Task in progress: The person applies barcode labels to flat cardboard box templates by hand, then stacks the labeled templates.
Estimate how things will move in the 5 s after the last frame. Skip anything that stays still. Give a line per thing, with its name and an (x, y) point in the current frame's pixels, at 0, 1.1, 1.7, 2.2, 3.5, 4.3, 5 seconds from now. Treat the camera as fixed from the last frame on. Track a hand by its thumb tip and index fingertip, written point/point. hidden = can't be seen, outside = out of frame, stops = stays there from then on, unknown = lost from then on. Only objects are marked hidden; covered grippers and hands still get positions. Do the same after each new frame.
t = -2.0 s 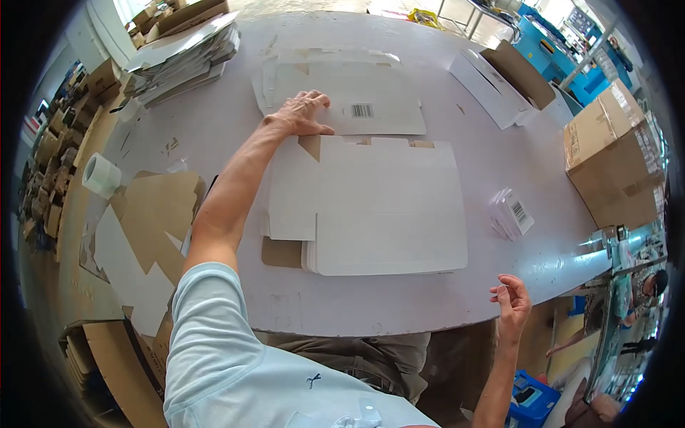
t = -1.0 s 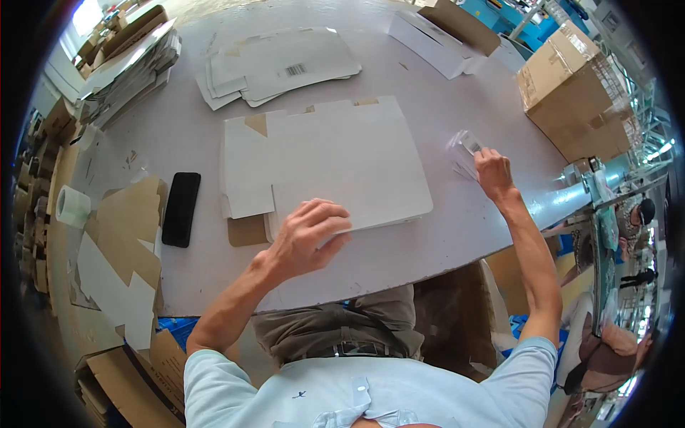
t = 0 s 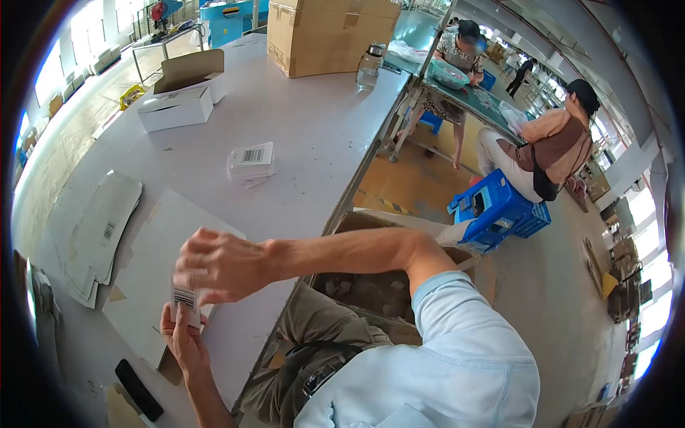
left hand: (179, 304)/(183, 306) (172, 312)/(166, 300) (166, 314)/(170, 306) (175, 313)/(180, 311) (181, 311)/(174, 305) (181, 313)/(176, 305) (160, 314)/(161, 311)
right hand: (198, 294)/(194, 280) (168, 303)/(171, 303) (175, 304)/(174, 309) (182, 308)/(182, 311) (181, 302)/(181, 305) (183, 303)/(181, 306) (246, 265)/(244, 266)

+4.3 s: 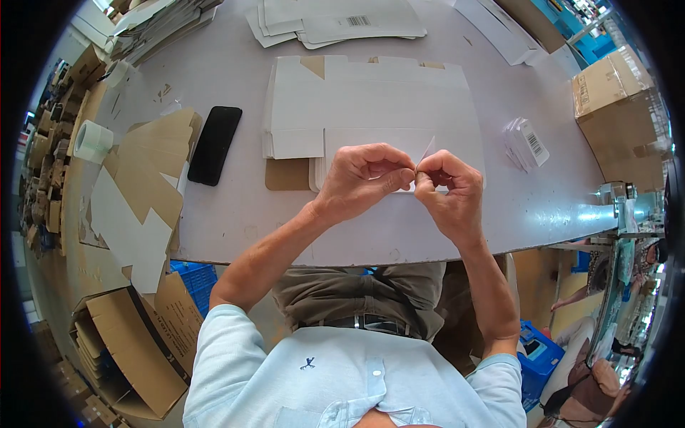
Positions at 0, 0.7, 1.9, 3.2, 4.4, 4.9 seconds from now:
barcode label: (422, 163) (428, 163) (411, 164) (409, 150) stops
left hand: (408, 179)/(412, 167) (384, 150)/(391, 150) (400, 198)/(403, 201) (380, 147)/(372, 151) (383, 197)/(393, 145) (368, 197)/(381, 166)
right hand: (421, 175)/(419, 177) (490, 224)/(489, 223) (420, 189)/(416, 197) (430, 147)/(439, 157) (420, 193)/(431, 139) (463, 179)/(472, 147)

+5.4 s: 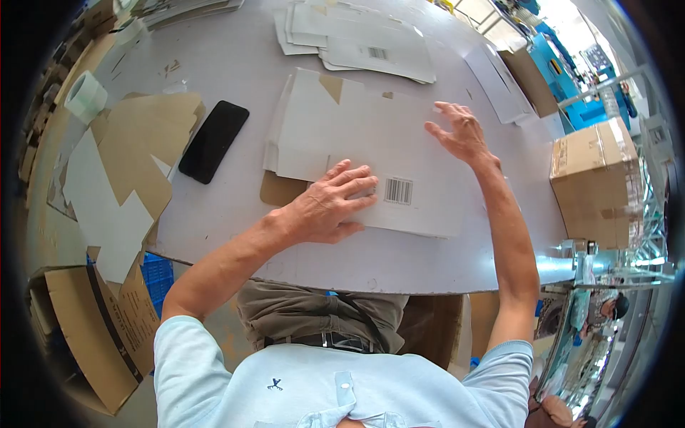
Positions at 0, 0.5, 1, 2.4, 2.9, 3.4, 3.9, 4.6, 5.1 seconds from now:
white flat cardboard box template: (372, 147) (384, 139) (387, 153) (368, 45) stops
barcode label: (398, 192) (410, 194) (417, 203) (381, 59) stops
barcode label: (509, 200) (509, 200) (509, 200) (509, 200) (509, 196) (405, 183) (394, 176) (395, 186) (395, 184)
left hand: (357, 227)/(376, 201) (298, 117)/(261, 81) (311, 126)/(305, 119) (360, 60)/(369, 38) (405, 196)/(407, 188) (391, 178)/(392, 179) (380, 177)/(379, 172) (393, 191)/(394, 181) (388, 187)/(390, 182)
right hand: (431, 124)/(440, 106) (488, 119)/(495, 113) (485, 126)/(493, 122) (514, 219)/(524, 213) (516, 214)/(515, 210) (435, 197)/(435, 183) (431, 179)/(426, 183) (402, 184)/(397, 190) (402, 192)/(393, 188)

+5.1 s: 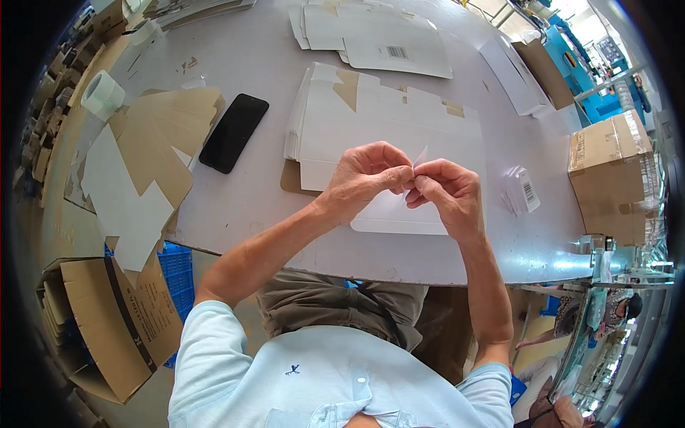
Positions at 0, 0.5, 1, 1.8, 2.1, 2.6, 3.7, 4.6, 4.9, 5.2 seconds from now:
left hand: (407, 171)/(409, 167) (411, 178)/(409, 175) (407, 176)/(405, 177) (410, 182)/(407, 183) (409, 177)/(405, 181) (413, 181)/(410, 176) (406, 171)/(410, 161) (405, 163)/(407, 165) stops
right hand: (421, 177)/(412, 173) (418, 180)/(414, 182) (417, 181)/(414, 183) (418, 186)/(415, 190) (418, 185)/(415, 186) (419, 183)/(417, 183) (419, 169)/(417, 173) stops

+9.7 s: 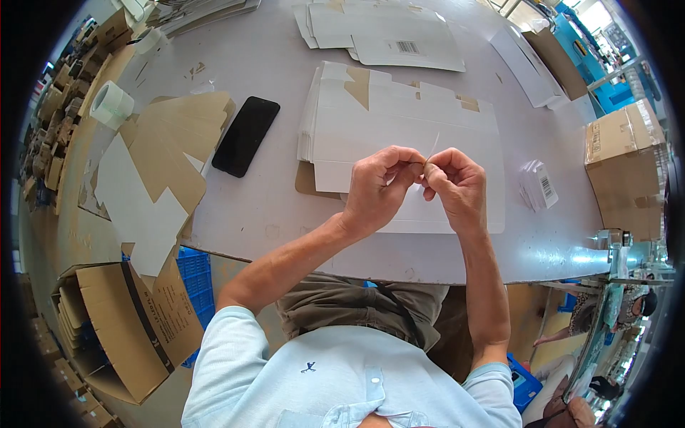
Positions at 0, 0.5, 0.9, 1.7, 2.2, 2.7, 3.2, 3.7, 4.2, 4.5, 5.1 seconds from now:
barcode label: (432, 153) (435, 152) (438, 154) (436, 154) (439, 161) (436, 153) (430, 152) (436, 169) (438, 163) (438, 163) (449, 169)
left hand: (416, 168)/(421, 162) (415, 168)/(422, 161) (417, 172)/(426, 164) (422, 177)/(429, 167) (419, 169)/(422, 163) (418, 171)/(426, 164) (418, 173)/(423, 164) (428, 187)/(430, 172) (426, 179)/(428, 167) (423, 174)/(428, 168) (416, 159)/(421, 163)
right hand: (428, 165)/(426, 169) (428, 165)/(427, 170) (431, 170)/(430, 172) (434, 172)/(433, 172) (429, 170)/(427, 170) (430, 168)/(429, 166) (431, 168)/(429, 166) (438, 180)/(436, 181) (432, 177)/(434, 176) (433, 177)/(434, 175) (510, 221)/(511, 218)

